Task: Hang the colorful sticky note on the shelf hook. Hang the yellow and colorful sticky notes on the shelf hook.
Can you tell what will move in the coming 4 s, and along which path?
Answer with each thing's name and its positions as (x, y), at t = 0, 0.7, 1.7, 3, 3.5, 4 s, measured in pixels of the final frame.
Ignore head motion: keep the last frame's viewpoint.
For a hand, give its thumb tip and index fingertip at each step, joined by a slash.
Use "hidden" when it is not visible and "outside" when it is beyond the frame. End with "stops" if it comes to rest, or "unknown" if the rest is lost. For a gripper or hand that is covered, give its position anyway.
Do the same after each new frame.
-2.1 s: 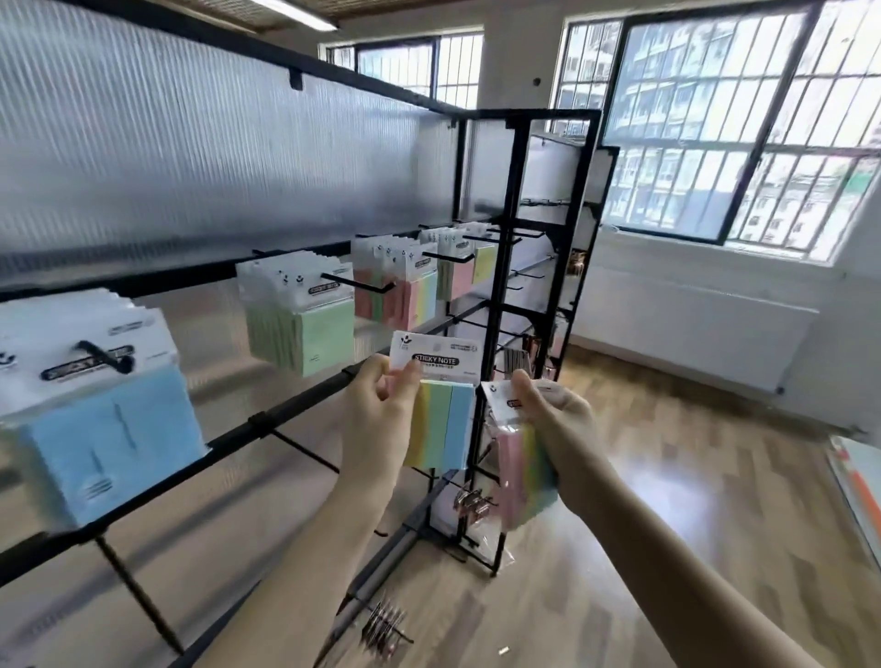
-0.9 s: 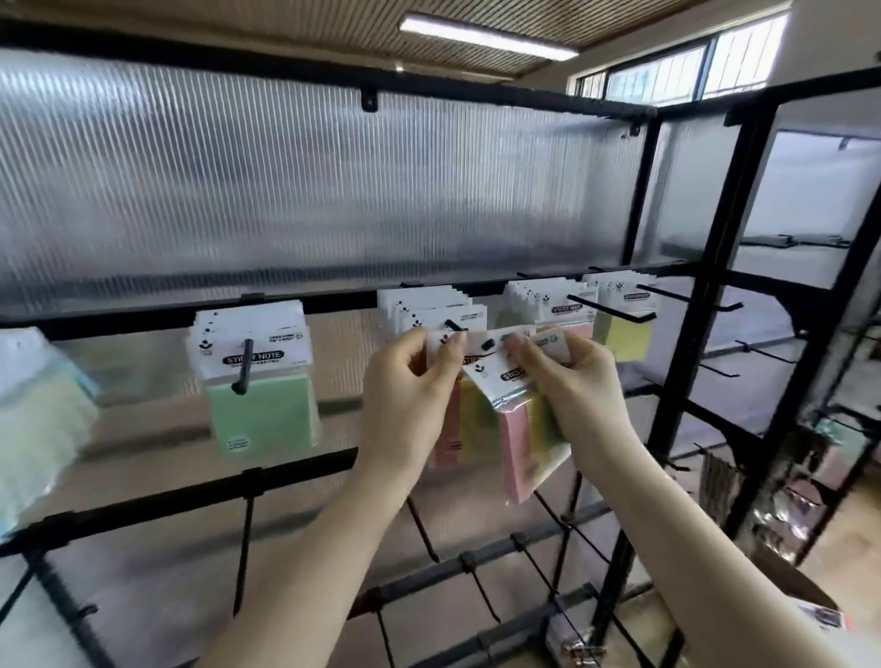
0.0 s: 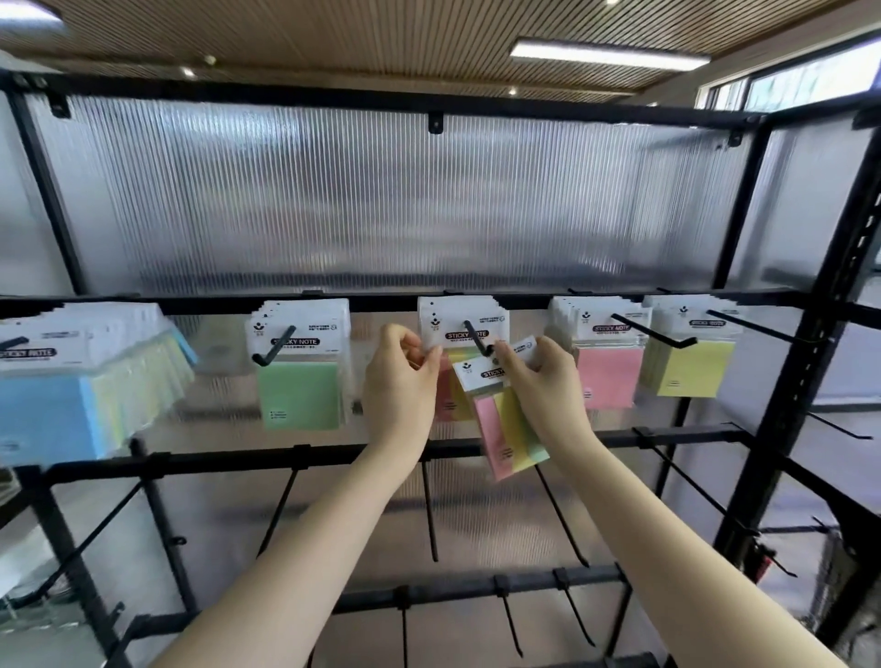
multicolor striped sticky note pack: (504, 413) (495, 416) (471, 375) (464, 373) stops
left hand: (438, 340)/(418, 348) (470, 352)/(459, 366) (457, 361)/(445, 355) outside outside outside
right hand: (497, 341)/(527, 370) (522, 341)/(542, 387) (474, 347)/(503, 352) outside outside outside

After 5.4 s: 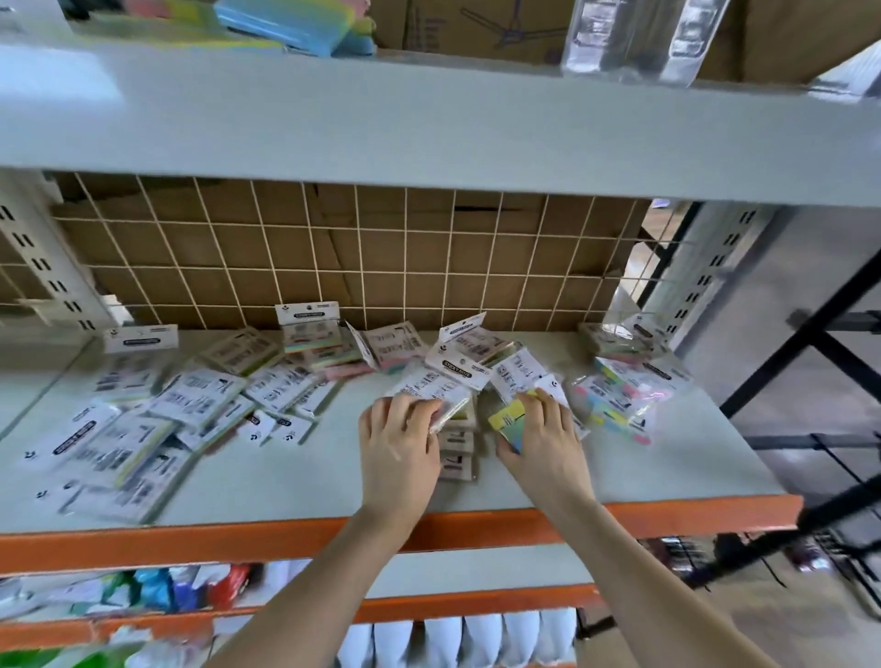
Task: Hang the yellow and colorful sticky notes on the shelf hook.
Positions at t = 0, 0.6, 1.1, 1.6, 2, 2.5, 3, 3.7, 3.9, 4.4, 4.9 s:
yellow sticky note pack: (434, 390) (435, 390) (516, 400) (734, 441) outside outside outside outside outside outside outside
multicolor striped sticky note pack: (530, 416) (578, 399) (639, 406) (832, 462) outside outside outside outside outside outside outside
left hand: (421, 436)/(433, 409) (411, 413)/(408, 396) (502, 417)/(493, 394) (770, 427)/(759, 422) outside outside outside outside outside outside outside
right hand: (494, 436)/(523, 400) (574, 405)/(566, 412) (673, 413)/(681, 440) (843, 503)/(817, 467) outside outside outside outside outside outside outside

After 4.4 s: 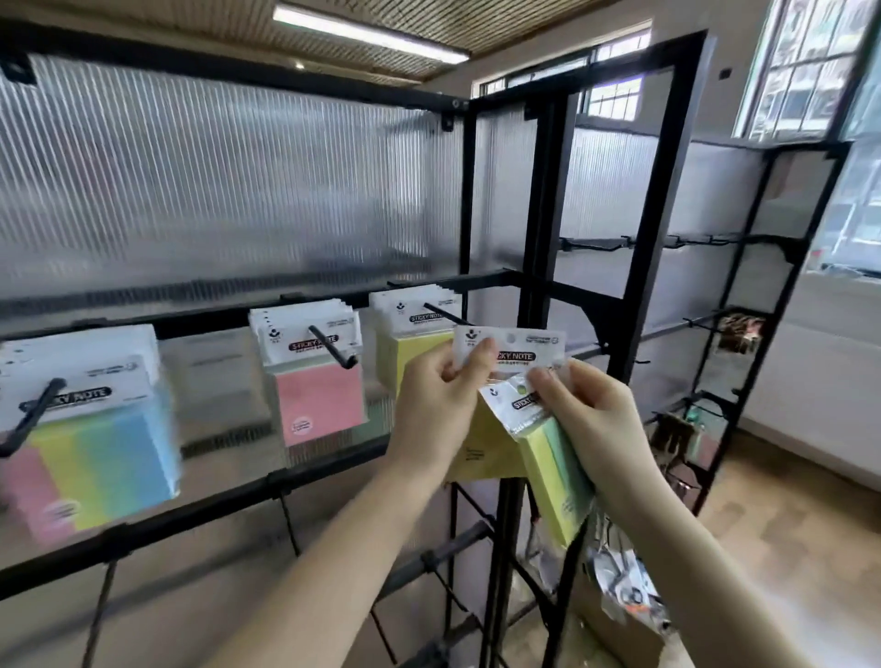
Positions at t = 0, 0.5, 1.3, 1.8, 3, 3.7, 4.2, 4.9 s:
yellow sticky note pack: (489, 410) (482, 399) (439, 347) (430, 354) (430, 354) (430, 354) (430, 354) hidden
multicolor striped sticky note pack: (548, 461) (535, 424) (479, 430) (433, 489) (17, 553) (93, 453) stops
left hand: (500, 334)/(486, 372) (481, 322)/(492, 340) (441, 343)/(433, 328) (409, 432)/(399, 415) outside (21, 473)/outside (19, 514)/outside unknown
right hand: (532, 367)/(533, 396) (508, 345)/(512, 371) (456, 354)/(453, 348) (420, 410)/(423, 427) (37, 439)/(81, 482) (115, 440)/(152, 416) (144, 489)/(173, 484) unknown

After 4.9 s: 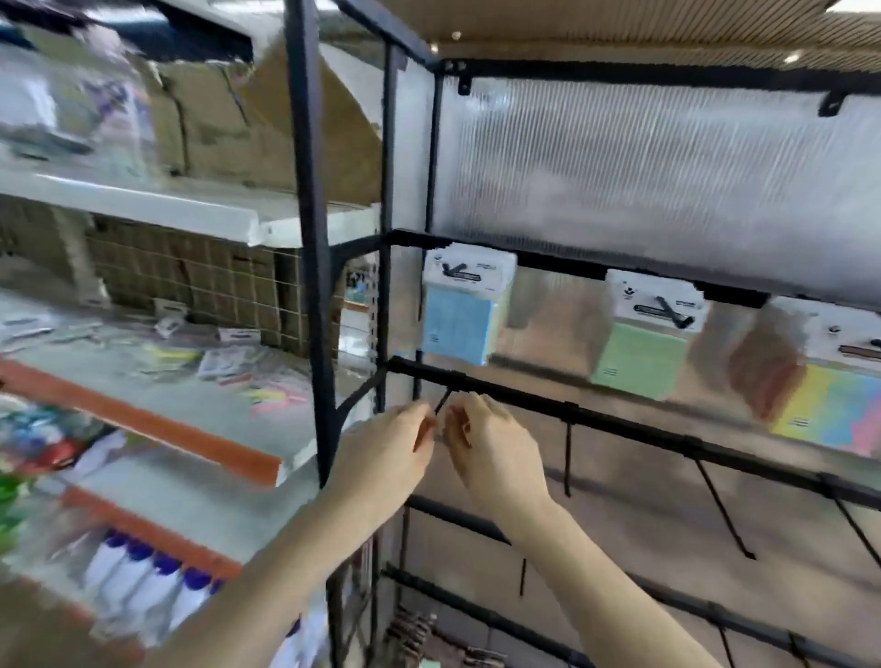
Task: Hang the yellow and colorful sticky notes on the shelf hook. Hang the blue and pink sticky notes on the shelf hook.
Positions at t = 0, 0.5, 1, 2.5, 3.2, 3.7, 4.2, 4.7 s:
blue sticky note pack: hidden hidden outside outside outside outside (23, 312) (37, 420)
pink sticky note pack: hidden hidden (3, 302) (31, 302) (12, 295) (34, 294) (15, 322) outside
left hand: (437, 422)/(432, 428) (92, 463)/(100, 474) (16, 414)/(31, 417) (36, 337)/(26, 328) (16, 328)/(23, 318) (4, 303)/(2, 306) (63, 335)/(68, 325) (102, 398)/(111, 396)
right hand: (450, 416)/(457, 414) (96, 447)/(116, 452) (64, 383)/(70, 392) (47, 336)/(75, 322) (59, 344)/(69, 334) (108, 320)/(100, 318) (92, 346)/(119, 348) (95, 448)/(95, 448)

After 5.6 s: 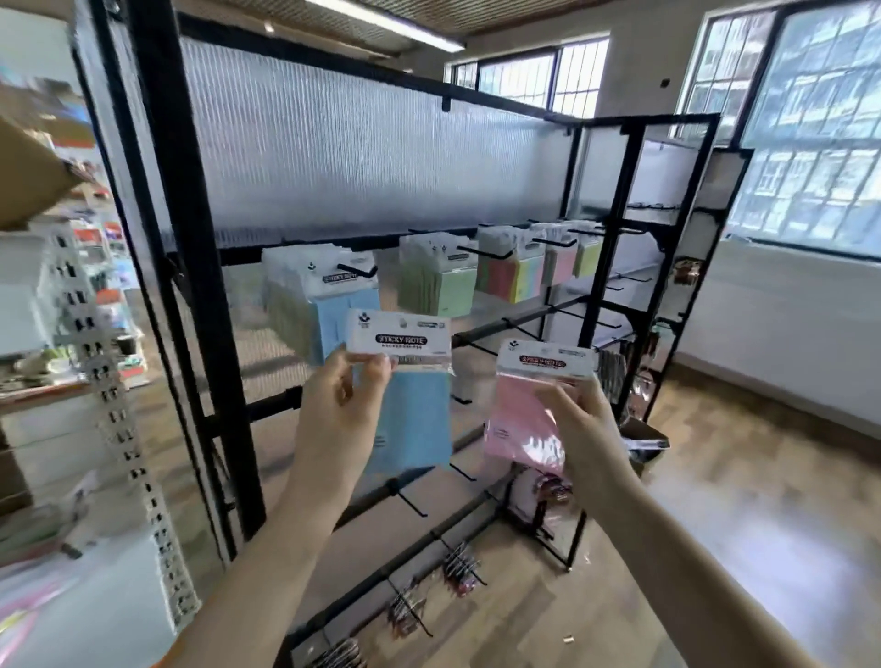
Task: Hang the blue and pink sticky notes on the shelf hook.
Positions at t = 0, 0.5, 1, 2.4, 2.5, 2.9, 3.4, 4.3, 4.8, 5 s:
blue sticky note pack: (403, 395) (404, 363) (381, 336) (353, 320) stops
pink sticky note pack: (534, 410) (473, 360) (443, 326) (566, 326) (584, 325) (635, 305) (629, 255) (574, 253) stops
left hand: (390, 348)/(398, 358) (398, 305)/(398, 335) (362, 265)/(357, 317) (524, 310)/(511, 324) (553, 311)/(534, 324) (622, 281)/(617, 290) (624, 226)/(613, 250) (556, 248)/(553, 250) (567, 275)/(558, 270) (572, 306)/(569, 306)
right hand: (534, 386)/(544, 377) (429, 320)/(440, 330) (396, 280)/(395, 306) (548, 294)/(547, 309) (570, 296)/(568, 304) (628, 280)/(621, 284) (622, 231)/(616, 246) (568, 243)/(565, 241) (573, 285)/(565, 290) (582, 302)/(572, 306)

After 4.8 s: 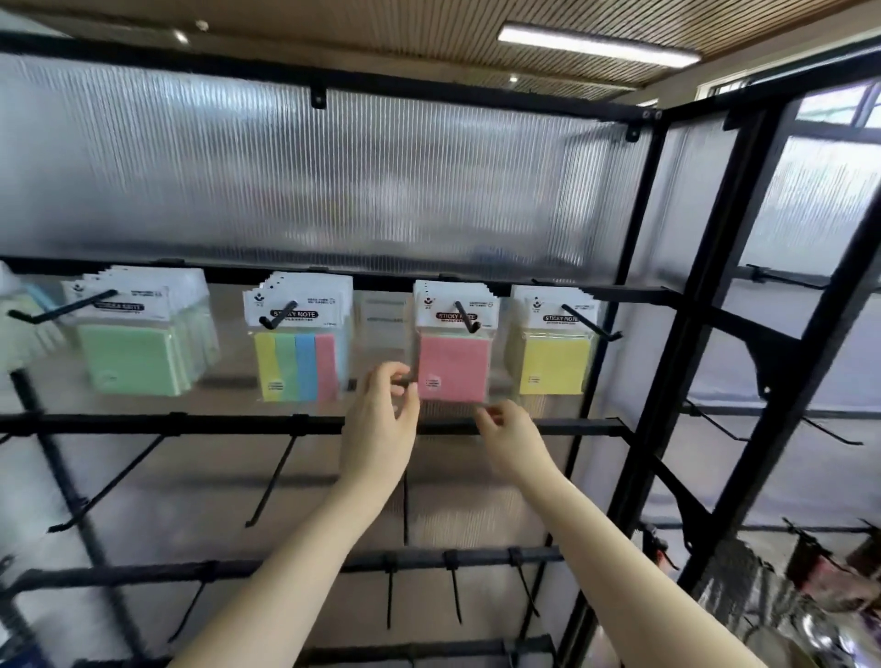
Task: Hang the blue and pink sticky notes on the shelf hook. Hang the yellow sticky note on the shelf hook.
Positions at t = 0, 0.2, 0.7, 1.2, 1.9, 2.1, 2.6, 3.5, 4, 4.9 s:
left hand: (412, 382)/(407, 368) (382, 442)/(387, 440) (117, 571)/(130, 571) outside outside outside outside outside outside outside
right hand: (477, 403)/(479, 406) (463, 441)/(460, 440) (181, 491)/(187, 501) outside outside outside outside outside outside outside

